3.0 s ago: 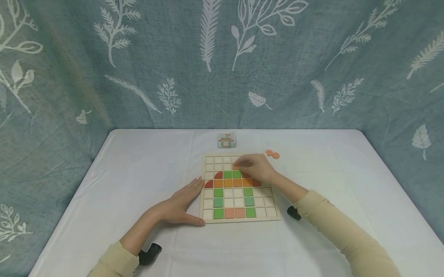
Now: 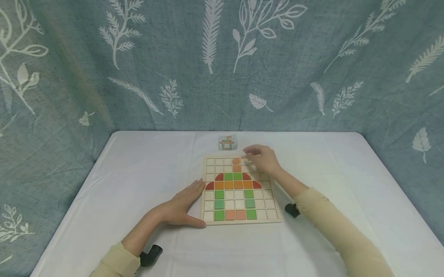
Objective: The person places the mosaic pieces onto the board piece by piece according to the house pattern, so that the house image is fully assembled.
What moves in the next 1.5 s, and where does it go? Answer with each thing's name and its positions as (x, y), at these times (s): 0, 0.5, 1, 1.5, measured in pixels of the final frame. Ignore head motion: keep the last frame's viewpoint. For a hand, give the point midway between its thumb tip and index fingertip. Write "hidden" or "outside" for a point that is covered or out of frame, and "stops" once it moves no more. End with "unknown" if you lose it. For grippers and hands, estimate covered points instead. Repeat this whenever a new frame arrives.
right hand: (236, 152) (258, 151) (260, 152) unknown

